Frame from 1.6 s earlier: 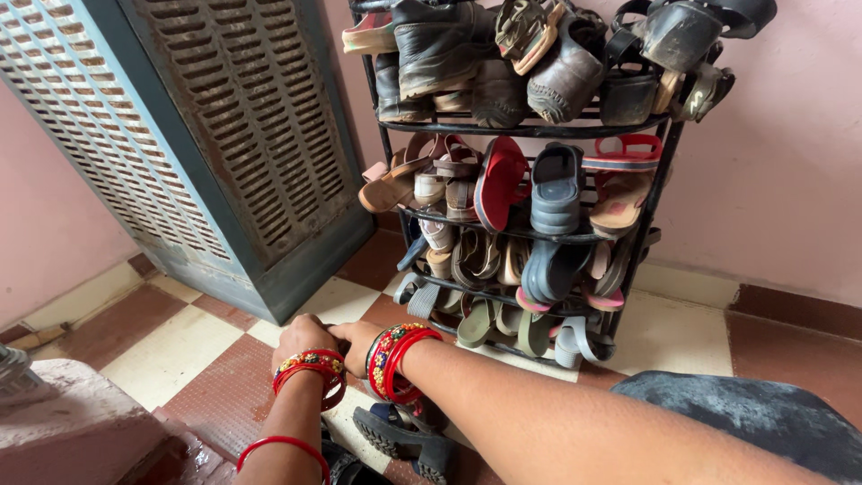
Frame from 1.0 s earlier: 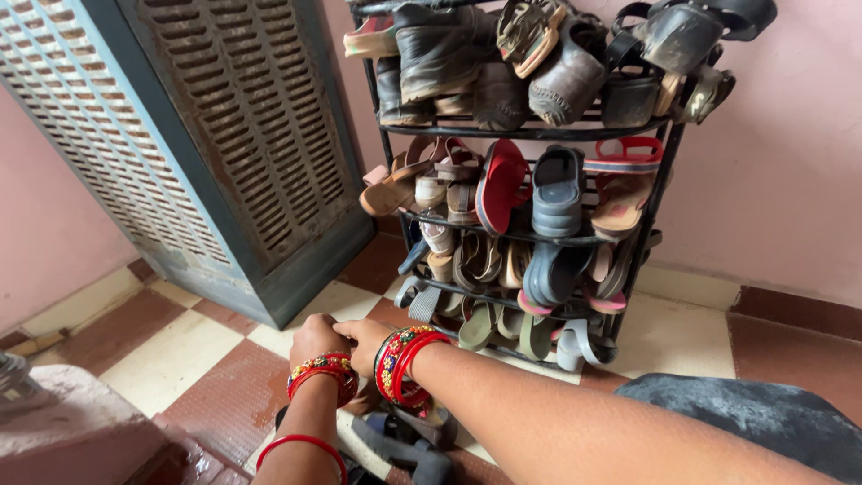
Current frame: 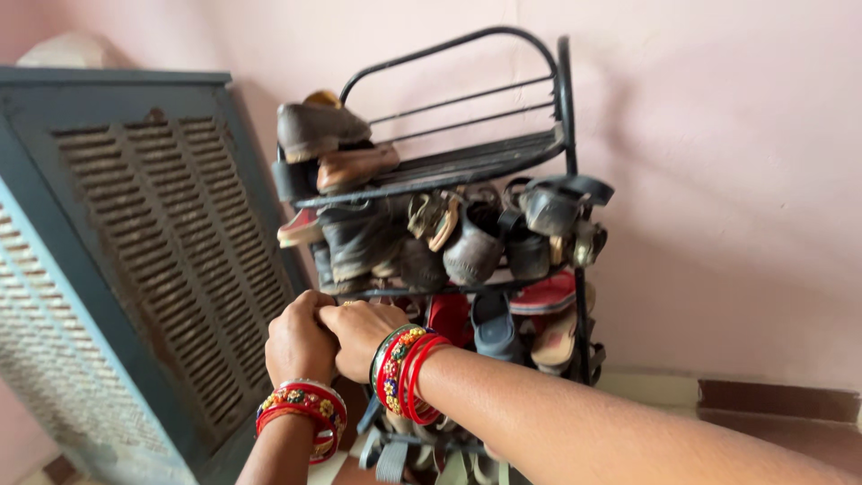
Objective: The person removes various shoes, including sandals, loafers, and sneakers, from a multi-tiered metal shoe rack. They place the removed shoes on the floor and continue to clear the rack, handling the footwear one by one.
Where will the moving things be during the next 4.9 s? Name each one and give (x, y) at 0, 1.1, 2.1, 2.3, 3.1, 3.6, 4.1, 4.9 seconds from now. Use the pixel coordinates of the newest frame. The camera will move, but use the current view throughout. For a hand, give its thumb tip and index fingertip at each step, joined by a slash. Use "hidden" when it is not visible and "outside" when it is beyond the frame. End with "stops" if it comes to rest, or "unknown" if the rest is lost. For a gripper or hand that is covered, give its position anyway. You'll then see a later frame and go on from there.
grey loafer: (321, 127) (321, 127) (342, 118) (326, 107) (233, 271) (231, 407) (266, 464) outside
left hand: (329, 318)/(331, 304) (356, 171)/(342, 139) (341, 156)/(316, 117) (336, 158)/(300, 124) (270, 323)/(218, 325) (276, 440)/(219, 454) outside outside
right hand: (346, 347)/(329, 328) (374, 189)/(362, 178) (366, 201)/(364, 190) (364, 206)/(360, 185) (275, 321)/(268, 299) (274, 440)/(270, 421) (286, 484)/(284, 473) outside

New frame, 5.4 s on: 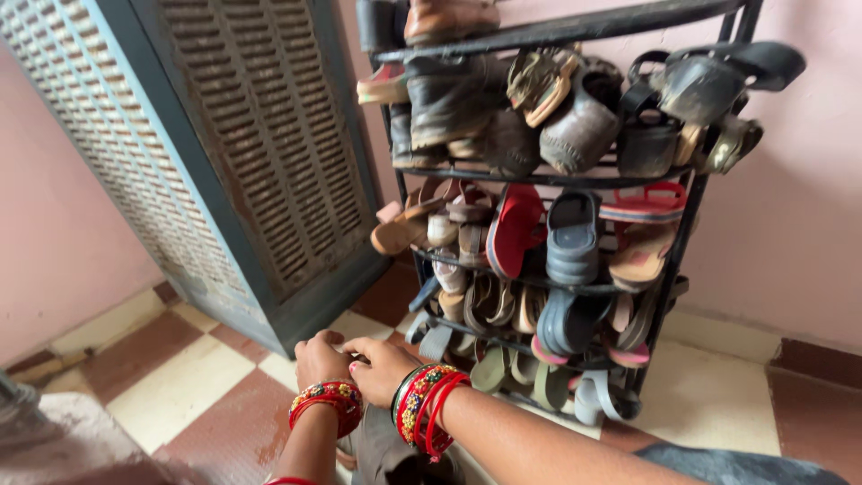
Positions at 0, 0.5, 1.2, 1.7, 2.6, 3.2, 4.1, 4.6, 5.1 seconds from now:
brown leather loafer: (451, 19) (451, 19) (451, 19) (451, 19) (476, 24) (479, 17) outside outside (308, 163)
left hand: (349, 354)/(337, 336) (370, 244)/(364, 217) (434, 95)/(430, 59) (443, 60)/(442, 1) (453, 56)/(445, 8) (447, 54)/(441, 23) (440, 52)/(432, 23) (417, 108)/(391, 75) (357, 246)/(326, 234)
right hand: (350, 364)/(343, 347) (386, 248)/(367, 231) (455, 98)/(441, 82) (478, 72)/(467, 50) (474, 109)/(474, 58) (475, 112)/(475, 58) (469, 109)/(468, 51) (442, 103)/(446, 50) (368, 237)/(365, 237)

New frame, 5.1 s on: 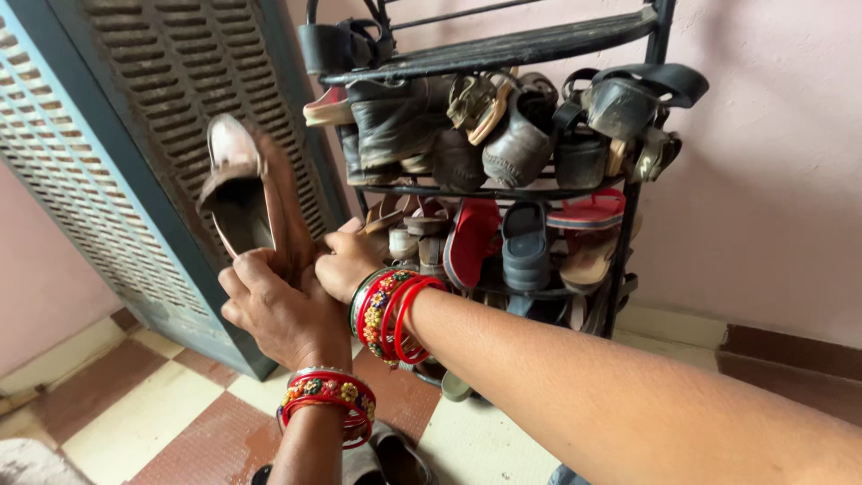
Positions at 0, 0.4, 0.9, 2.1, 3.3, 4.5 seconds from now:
brown leather loafer: (253, 195) (323, 317) hidden (382, 413) stops
dark blue strapped sandal: (339, 46) (339, 46) (339, 46) (339, 46) (339, 46) (375, 54)
left hand: (309, 272)/(276, 263) (340, 317)/(315, 326) (363, 347)/(351, 341) (359, 331)/(367, 322) (372, 122)/(371, 84) (365, 70)/(356, 27)
right hand: (324, 259)/(322, 259) (347, 321)/(345, 330) (374, 358)/(359, 349) (363, 340)/(350, 335) (382, 113)/(376, 109) (395, 125)/(390, 80)

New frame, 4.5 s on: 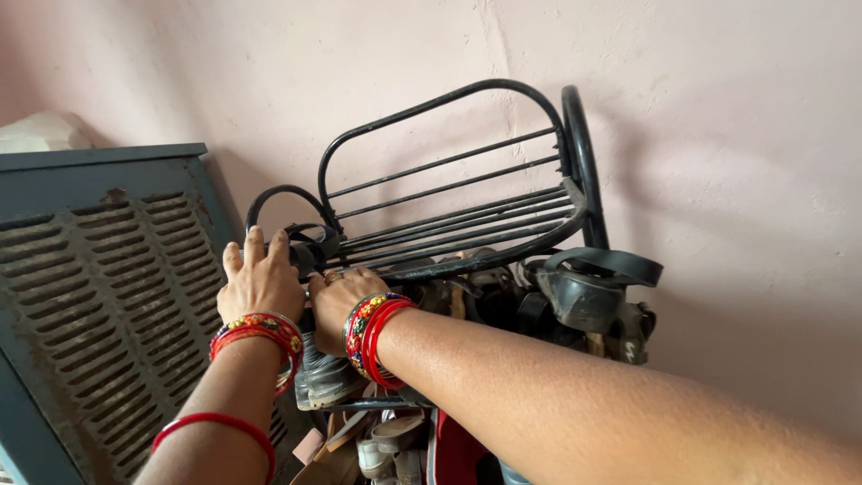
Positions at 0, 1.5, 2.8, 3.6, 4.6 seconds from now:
dark blue strapped sandal: (302, 252) (292, 247) (233, 259) outside outside
left hand: (292, 272)/(278, 231) (286, 279)/(261, 242) (248, 316)/(211, 290) outside outside
right hand: (331, 328)/(321, 277) (294, 320)/(318, 281) (303, 320)/(309, 271) (236, 480)/(206, 435) outside

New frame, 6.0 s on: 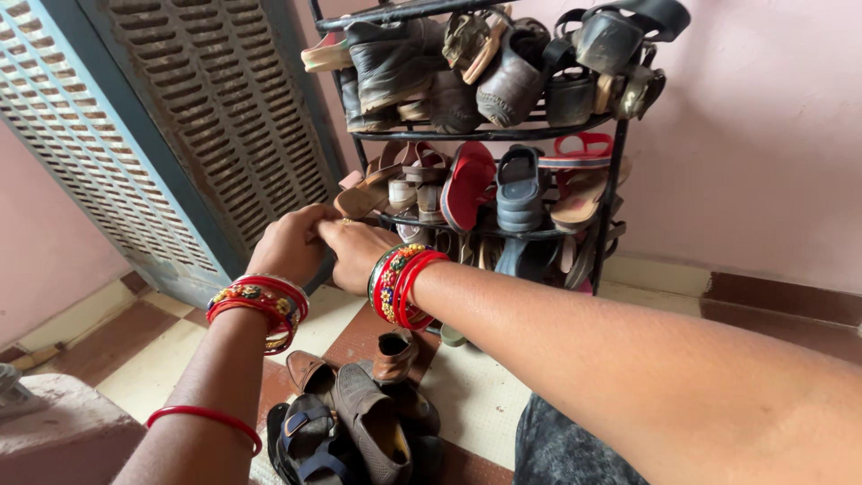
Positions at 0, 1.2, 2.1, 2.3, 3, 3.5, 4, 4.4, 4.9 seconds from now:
left hand: (323, 240)/(332, 216) (329, 232)/(328, 204) (332, 217)/(325, 218) (347, 198)/(340, 202) (405, 84)/(387, 78) (375, 89)/(347, 68) (325, 88)/(285, 82) (320, 62)/(308, 63) (319, 66)/(313, 65)
right hand: (340, 259)/(324, 236) (347, 250)/(336, 233) (348, 232)/(332, 214) (366, 215)/(345, 193) (423, 112)/(394, 56) (412, 113)/(390, 63) (373, 101)/(359, 46) (357, 112)/(345, 54) (364, 133)/(344, 60)

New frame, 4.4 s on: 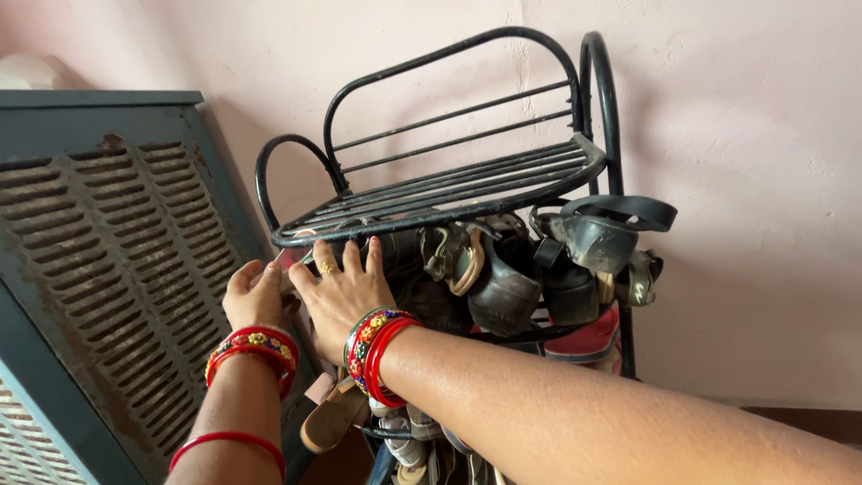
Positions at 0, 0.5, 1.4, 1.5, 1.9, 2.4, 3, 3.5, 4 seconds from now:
left hand: (272, 262)/(259, 260) (272, 267)/(265, 264) (249, 275)/(251, 276) (246, 277)/(244, 277) (257, 276)/(268, 267) (288, 286)/(271, 275) (287, 290)/(276, 280) (264, 295)/(249, 284) (267, 295)/(246, 291)
right hand: (322, 330)/(301, 265) (333, 350)/(300, 270) (351, 322)/(299, 264) (349, 306)/(292, 250) (334, 324)/(305, 249) (344, 326)/(314, 250) (336, 324)/(307, 251) stops

